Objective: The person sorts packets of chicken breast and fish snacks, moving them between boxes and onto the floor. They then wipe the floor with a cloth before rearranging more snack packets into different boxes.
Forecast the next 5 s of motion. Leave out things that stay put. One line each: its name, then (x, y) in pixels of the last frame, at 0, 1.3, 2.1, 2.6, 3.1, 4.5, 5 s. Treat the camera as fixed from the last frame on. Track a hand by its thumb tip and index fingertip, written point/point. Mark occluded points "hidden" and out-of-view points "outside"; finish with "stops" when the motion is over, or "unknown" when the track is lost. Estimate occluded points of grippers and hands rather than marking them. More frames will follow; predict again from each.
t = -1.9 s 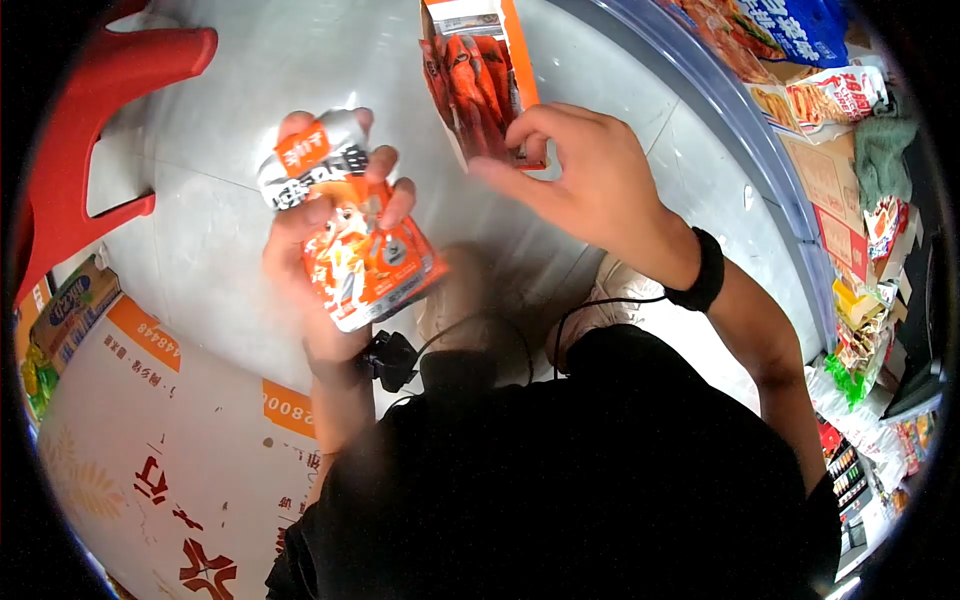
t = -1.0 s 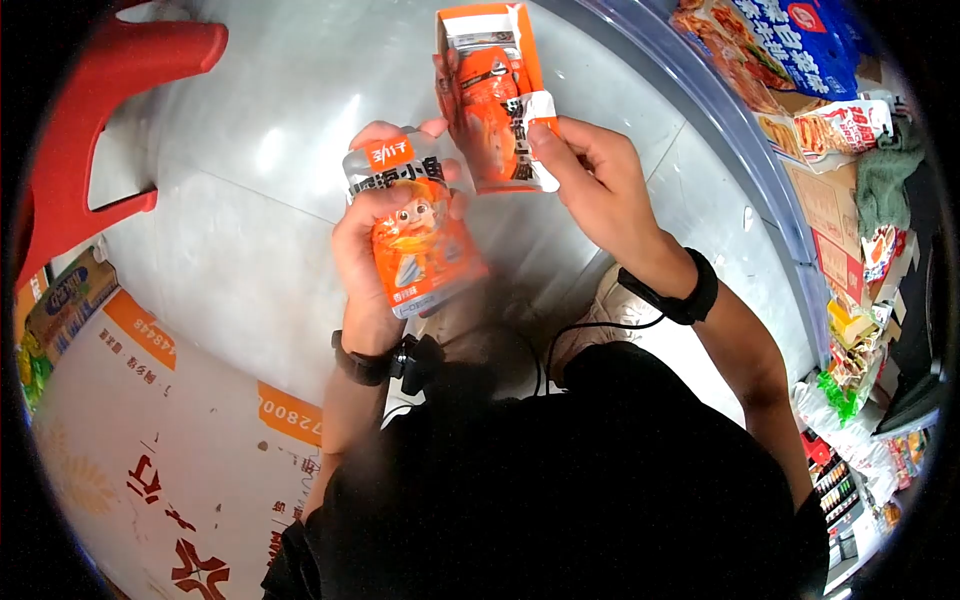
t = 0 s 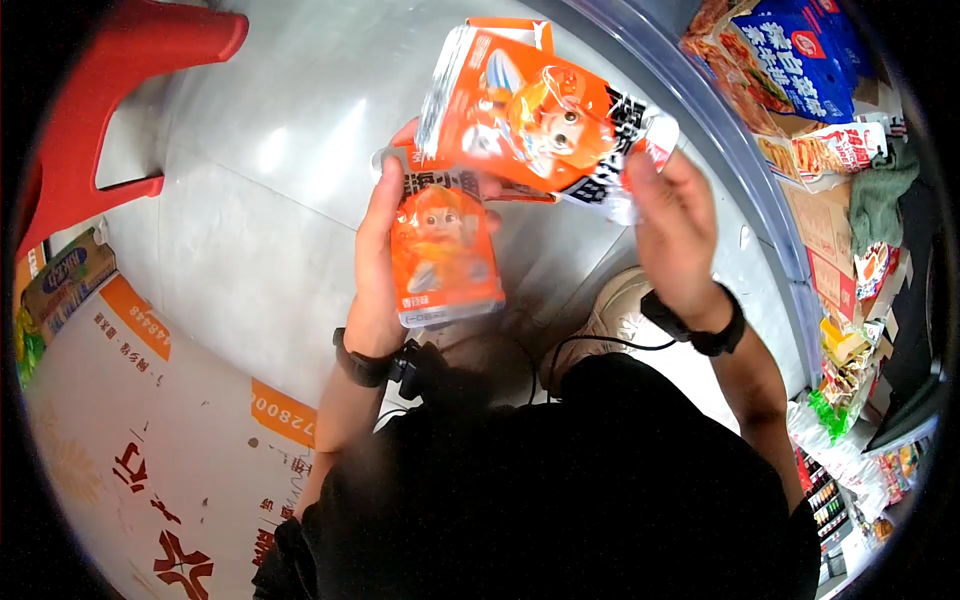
stack of orange fish snack packets: (442, 240) (492, 311) (530, 196) (669, 9) outside outside outside
pair of orange fish snack packets: (543, 120) (508, 290) hidden hidden hidden hidden hidden
left hand: (386, 158)/(441, 131) (498, 264)/(539, 219) (555, 254)/(526, 118) (761, 11)/outside unknown
right hand: (634, 164)/(600, 144) (518, 230)/(530, 223) (491, 289)/(489, 204) (672, 23)/outside (773, 24)/(819, 5) (702, 50)/outside (577, 176)/(570, 132)

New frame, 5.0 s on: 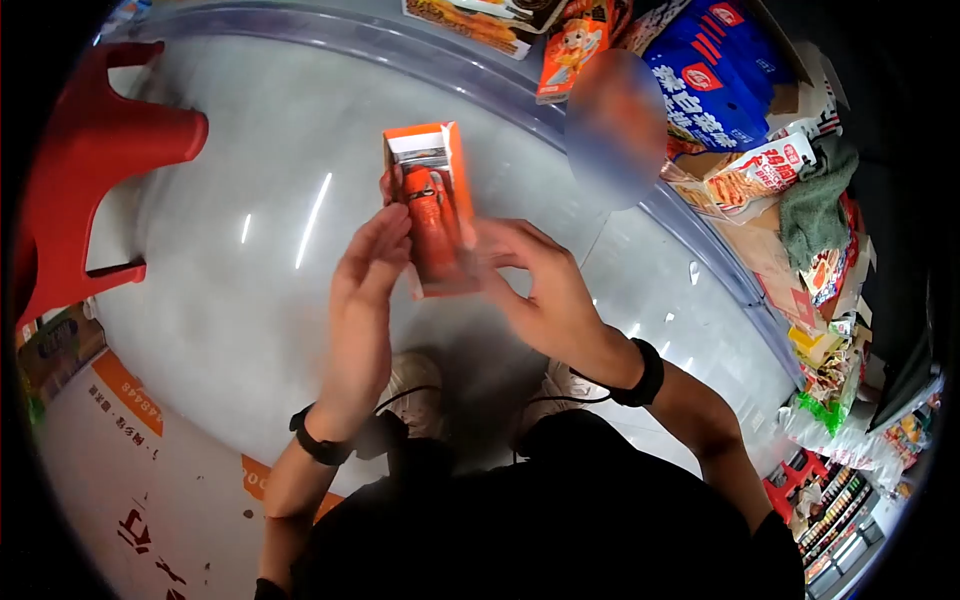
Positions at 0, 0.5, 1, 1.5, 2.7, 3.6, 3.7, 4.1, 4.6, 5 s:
bunch of orange fish snack packets: (430, 222) (411, 213) (413, 241) (450, 246) (572, 187) (572, 54) stops
left hand: (393, 245)/(402, 211) (408, 235)/(391, 218) (440, 259)/(440, 211) (424, 219)/(452, 210) (566, 197)/(548, 128) (484, 247)/(457, 164) (441, 287)/(411, 222) (400, 259)/(367, 211) (405, 262)/(390, 213) (416, 265)/(393, 225)
right hand: (487, 271)/(475, 232) (422, 243)/(424, 200) (450, 289)/(448, 208) (472, 308)/(475, 278) (562, 234)/(595, 151) (561, 120)/(587, 72) (500, 188)/(502, 156) (426, 216)/(426, 169) (419, 196)/(414, 178) (440, 179)/(439, 159)

